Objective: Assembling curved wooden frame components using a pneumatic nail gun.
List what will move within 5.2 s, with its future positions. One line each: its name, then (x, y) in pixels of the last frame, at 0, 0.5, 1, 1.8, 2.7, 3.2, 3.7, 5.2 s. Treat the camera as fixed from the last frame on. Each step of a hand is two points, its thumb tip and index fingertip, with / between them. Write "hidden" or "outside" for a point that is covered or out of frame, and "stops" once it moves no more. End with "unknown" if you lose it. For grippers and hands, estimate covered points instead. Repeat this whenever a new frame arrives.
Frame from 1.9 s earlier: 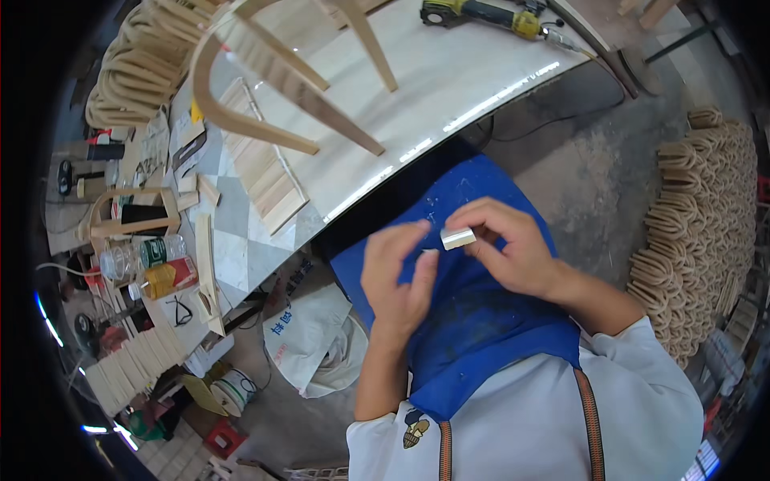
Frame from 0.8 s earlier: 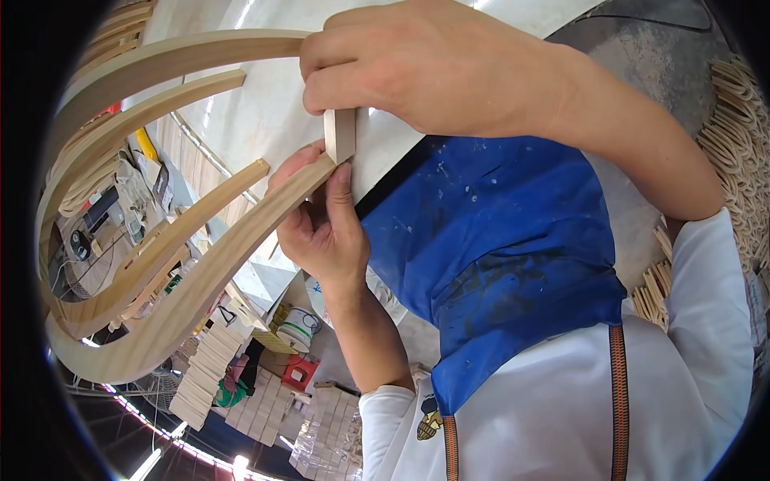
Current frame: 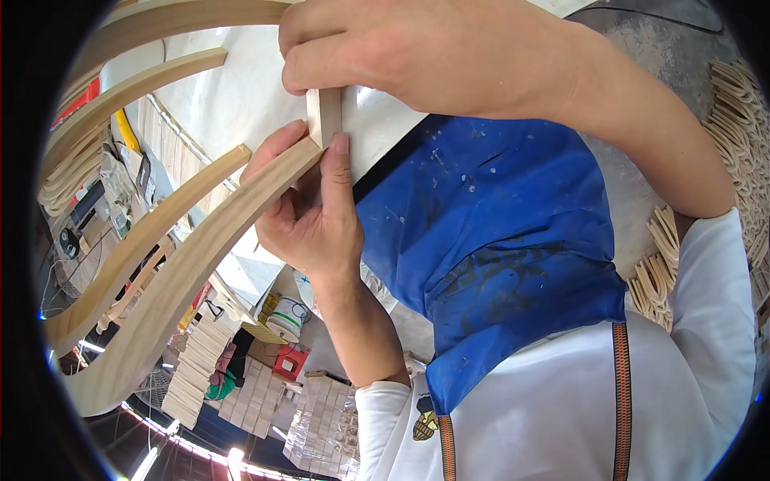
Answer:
curved wooden arch frame: (174, 277) (176, 284) (179, 286) (170, 290) (152, 254) (158, 257) (160, 267) (162, 276)
yellow pneumatic nail gun: hidden hidden hidden hidden hidden (588, 129) (504, 108) (503, 99)
short wooden strip: (324, 111) (324, 120) (326, 121) (328, 123) (330, 58) (321, 69) (316, 71) (314, 71)
left hand: (338, 143)/(294, 126) (340, 141)/(303, 125) (342, 142)/(302, 123) (345, 139)/(307, 111) (355, 128)/(322, 102) (345, 136)/(312, 112) (345, 142)/(308, 111) (345, 141)/(304, 109)

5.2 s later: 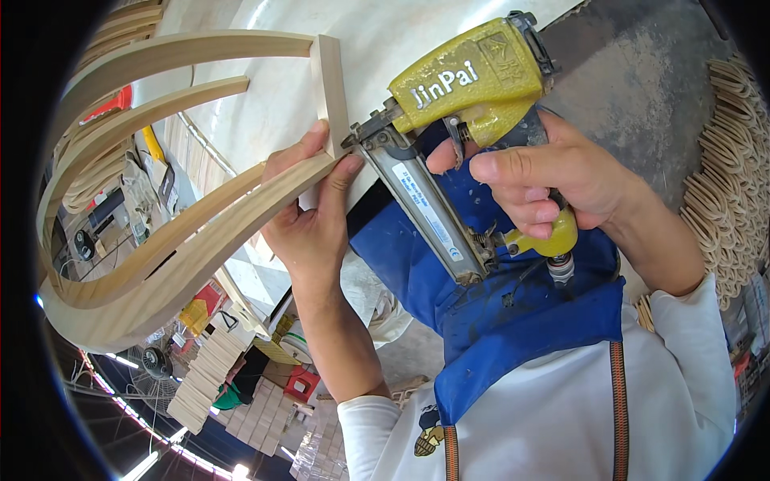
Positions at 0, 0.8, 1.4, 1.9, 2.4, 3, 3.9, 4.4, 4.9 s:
curved wooden arch frame: (186, 265) (174, 272) (134, 135) (153, 159) (162, 151) (156, 154) (161, 148) stops
yellow pneumatic nail gun: (475, 108) (514, 57) (466, 130) (442, 167) (448, 180) (448, 182) (440, 193) (442, 186) (449, 184)
short wooden strip: (328, 95) (346, 106) (340, 124) (338, 130) (344, 134) (340, 135) stops
left hand: (357, 158)/(321, 128) (349, 169)/(325, 136) (304, 138)/(294, 81) (328, 97)/(314, 56) (346, 105)/(329, 64) (334, 103)/(324, 66) stops
right hand: (479, 166)/(447, 176) (543, 154)/(502, 119) (521, 77)/(481, 50) (493, 91)/(469, 66) (496, 95)/(477, 70) (508, 95)/(487, 72) (505, 108)/(489, 89) (495, 78)/(477, 63) (495, 82)/(481, 68)

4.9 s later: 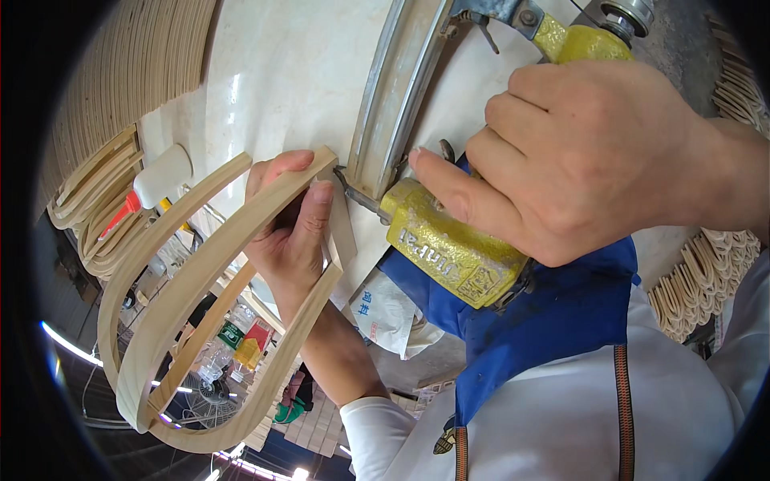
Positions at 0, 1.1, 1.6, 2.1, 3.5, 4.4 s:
curved wooden arch frame: (192, 279) (189, 279) (164, 276) (146, 248) (202, 309) (240, 327)
yellow pneumatic nail gun: (455, 228) (457, 225) (399, 34) outside outside hidden
short wooden strip: (340, 226) (340, 228) (336, 207) (347, 191) hidden hidden
short wooden strip: hidden hidden hidden hidden (344, 243) (327, 215)
left hand: (329, 183)/(307, 156) (330, 185)/(309, 155) (329, 185)/(302, 139) (322, 295)/(292, 275) (346, 254)/(283, 264) (347, 227)/(299, 212)
right hand: (474, 153)/(456, 142) (486, 148)/(479, 135) (436, 1)/outside (326, 171)/(299, 142) (376, 209)/(344, 206) (313, 195)/(315, 185)

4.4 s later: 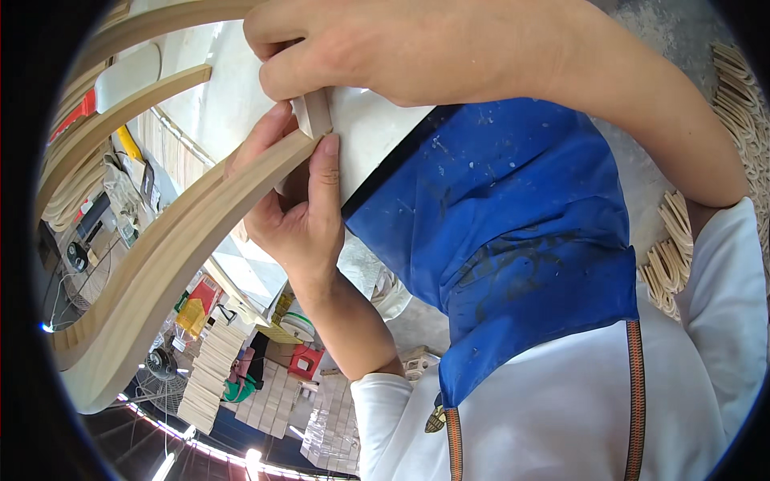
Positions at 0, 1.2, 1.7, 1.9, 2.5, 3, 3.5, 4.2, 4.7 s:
curved wooden arch frame: (174, 265) (182, 272) (177, 268) (172, 264) (151, 254) (156, 239) (160, 246) (163, 256) (155, 249)
yellow pneumatic nail gun: hidden hidden hidden hidden outside (477, 51) (457, 59) stops
short wooden strip: (313, 112) (315, 117) (303, 68) (303, 64) (299, 70) (297, 63) stops
left hand: (331, 138)/(277, 106) (336, 137)/(289, 113) (335, 133)/(296, 112) (334, 129)/(301, 109) (326, 134)/(296, 112) (327, 132)/(292, 103) (323, 136)/(288, 108) stops
right hand: (305, 75)/(310, 67) (299, 80)/(298, 75) (433, 24)/(393, 19) outside unknown

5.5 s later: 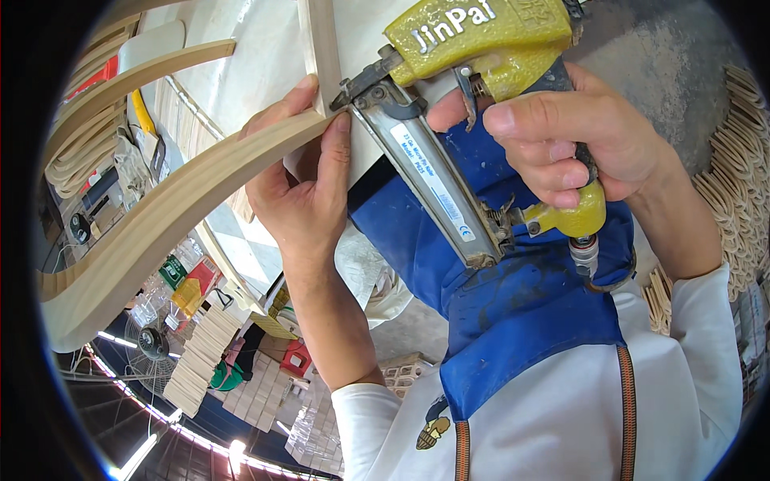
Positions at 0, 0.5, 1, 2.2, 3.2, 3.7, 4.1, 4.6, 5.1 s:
curved wooden arch frame: (168, 216) (163, 223) (148, 255) (122, 127) (132, 128) (128, 127) (130, 124) (134, 116) (125, 130)
yellow pneumatic nail gun: (487, 60) (496, 53) outside (476, 97) (460, 117) (458, 117) (463, 116) (465, 118) (470, 111)
short wooden strip: (320, 51) (319, 47) (326, 65) (321, 98) stops
left hand: (344, 117)/(309, 85) (346, 119)/(306, 89) (335, 127)/(294, 91) (319, 65)/(293, 13) (306, 59)/(297, 19) (305, 58)/(294, 19) (307, 55)/(296, 16) stops
right hand: (480, 123)/(446, 136) (490, 111)/(449, 121) (596, 57)/(521, 26) (509, 53)/(488, 34) (561, 97)/(553, 77) (550, 100)/(542, 80) (568, 99)/(564, 81) (598, 90)/(596, 75) (559, 60)/(559, 45)

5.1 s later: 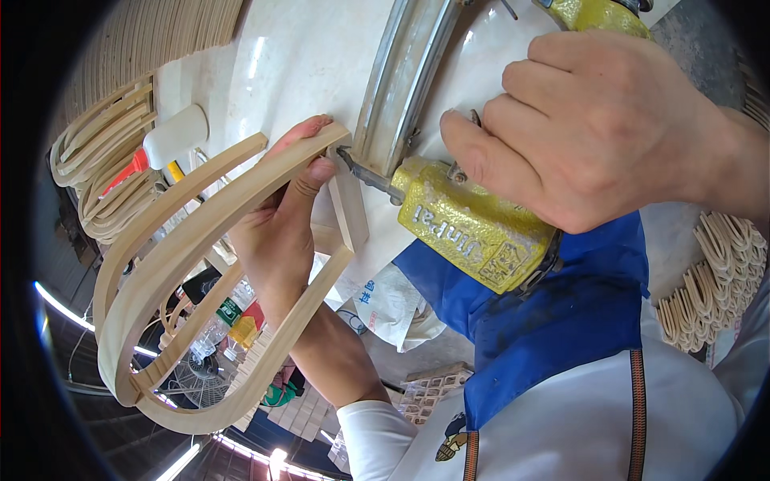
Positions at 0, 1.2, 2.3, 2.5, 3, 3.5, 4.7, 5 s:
curved wooden arch frame: (186, 247) (160, 227) (163, 266) (193, 294) stops
yellow pneumatic nail gun: (469, 216) (434, 2) outside stops
short wooden strip: (327, 239) (327, 236) (252, 236) (243, 224) stops
short wooden strip: (349, 202) (346, 197) (283, 300) (277, 336) (277, 336) (277, 336) (277, 336) hidden
short wooden strip: hidden hidden (306, 248) (311, 274) (423, 261) (444, 57) (373, 164) (382, 200)
left hand: (328, 162)/(309, 122) (326, 163)/(311, 118) (306, 257)/(291, 249) (314, 289)/(303, 282) (410, 267)/(394, 260) (409, 290)/(407, 296) (442, 300)/(444, 293) (362, 249)/(303, 254)
right hand: (556, 134)/(555, 118) outside (340, 231)/(322, 205) (365, 270)/(336, 249) (460, 257)/(413, 258) (465, 50)/(408, 49) (401, 133)/(352, 143) (409, 178)/(364, 184)

